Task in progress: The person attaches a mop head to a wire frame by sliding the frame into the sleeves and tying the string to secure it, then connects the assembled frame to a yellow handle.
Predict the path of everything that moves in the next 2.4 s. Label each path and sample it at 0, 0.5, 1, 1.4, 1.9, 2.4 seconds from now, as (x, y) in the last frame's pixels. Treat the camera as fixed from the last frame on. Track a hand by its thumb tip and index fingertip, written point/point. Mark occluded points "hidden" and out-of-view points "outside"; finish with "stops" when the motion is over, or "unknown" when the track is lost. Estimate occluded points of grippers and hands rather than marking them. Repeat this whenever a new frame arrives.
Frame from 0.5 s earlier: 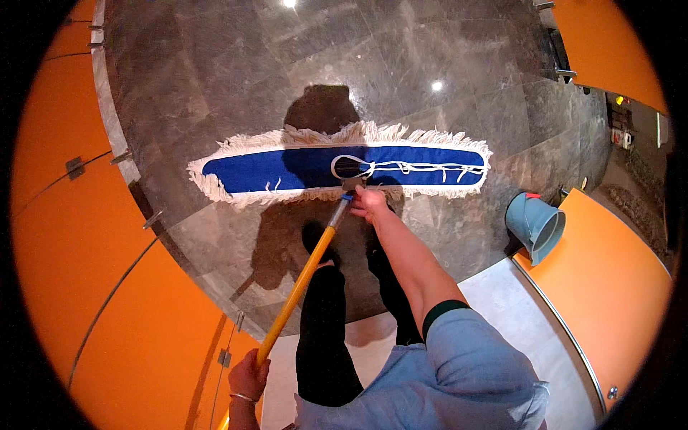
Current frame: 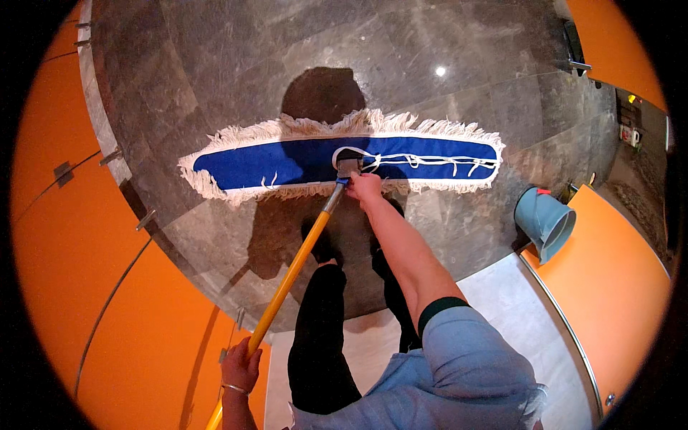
blue fringed mop head: (342, 160) (342, 160) (342, 160) (342, 160) (346, 154) (453, 53)
yellow mop handle: (284, 290) (285, 291) (284, 287) (261, 346) (164, 301) (606, 377)
left hand: (259, 353)/(248, 341) (262, 357)/(250, 343) (263, 358)/(249, 341) (299, 404)/(275, 384) unknown
right hand: (351, 175)/(354, 176) (350, 172)/(350, 176) (347, 170)/(344, 180) (301, 238)/(301, 243) (324, 207)/(309, 215) (608, 298)/(613, 305)

